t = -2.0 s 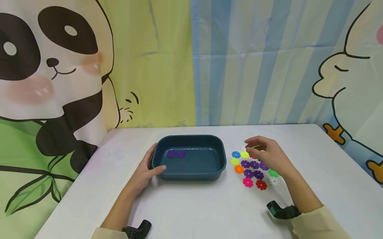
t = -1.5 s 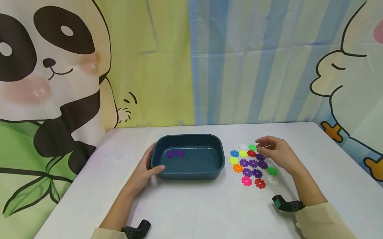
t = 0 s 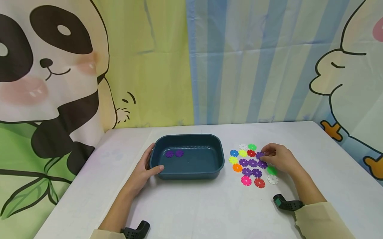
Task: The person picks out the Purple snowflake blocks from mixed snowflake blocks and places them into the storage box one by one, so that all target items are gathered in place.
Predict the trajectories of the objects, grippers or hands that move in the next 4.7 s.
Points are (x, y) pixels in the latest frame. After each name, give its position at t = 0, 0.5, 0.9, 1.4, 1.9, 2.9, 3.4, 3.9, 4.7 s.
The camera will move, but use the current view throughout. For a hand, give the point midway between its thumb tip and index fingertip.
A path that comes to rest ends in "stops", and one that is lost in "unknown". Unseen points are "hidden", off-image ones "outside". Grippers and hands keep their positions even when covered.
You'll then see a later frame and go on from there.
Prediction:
purple snowflake block: (260, 155) (260, 156) (261, 152) (260, 144) (258, 140) (243, 134) (237, 133) (231, 131) (218, 132)
right hand: (261, 157) (261, 154) (262, 151) (262, 142) (260, 138) (245, 132) (238, 130) (233, 129) (220, 130)

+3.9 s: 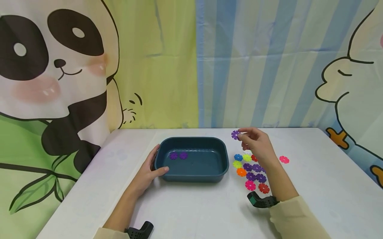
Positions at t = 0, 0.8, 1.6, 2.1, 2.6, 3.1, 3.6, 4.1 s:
purple snowflake block: (236, 135) (223, 135) (207, 138) (196, 142) (193, 147) (193, 153) stops
right hand: (238, 132) (225, 133) (208, 135) (197, 140) (194, 146) (194, 151) (192, 154) (192, 154)

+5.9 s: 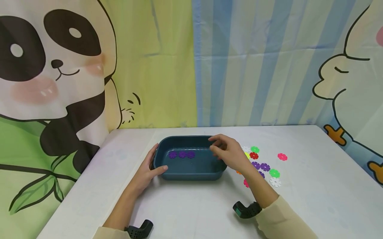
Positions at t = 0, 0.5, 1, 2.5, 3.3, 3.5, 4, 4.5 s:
purple snowflake block: (265, 167) (265, 167) (265, 167) (265, 167) (266, 165) (266, 165) (268, 156) (269, 144)
right hand: (208, 145) (216, 145) (228, 144) (262, 165) (266, 167) (266, 167) (267, 157) (267, 143)

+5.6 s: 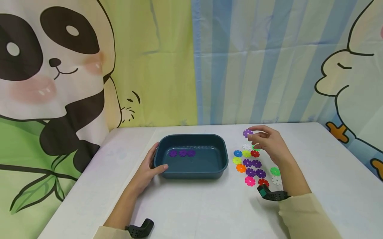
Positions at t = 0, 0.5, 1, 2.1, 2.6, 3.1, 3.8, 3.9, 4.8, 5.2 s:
purple snowflake block: (248, 133) (238, 132) (225, 131) (197, 138) (196, 145) (199, 151) stops
right hand: (248, 132) (239, 130) (226, 130) (196, 138) (196, 145) (200, 151) (198, 148) (198, 146) (206, 142) (215, 140)

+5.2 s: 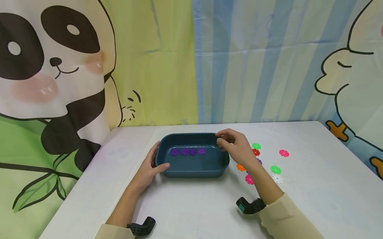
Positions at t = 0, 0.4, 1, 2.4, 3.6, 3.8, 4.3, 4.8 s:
purple snowflake block: (259, 162) (259, 162) (259, 162) (257, 161) (257, 150) (256, 147) (247, 141) (233, 138)
right hand: (216, 139) (231, 140) (248, 147) (256, 163) (256, 148) (255, 146) (247, 140) (233, 137)

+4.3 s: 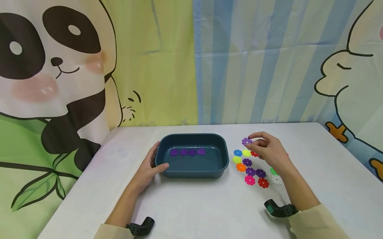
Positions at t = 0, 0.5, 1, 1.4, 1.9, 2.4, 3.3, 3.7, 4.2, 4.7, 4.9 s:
purple snowflake block: (247, 142) (233, 138) (220, 136) (209, 137) (199, 141) (188, 145) (175, 155) (173, 161) stops
right hand: (247, 141) (233, 137) (219, 135) (208, 137) (197, 141) (187, 145) (174, 155) (172, 161) (171, 162) (171, 160) (174, 159)

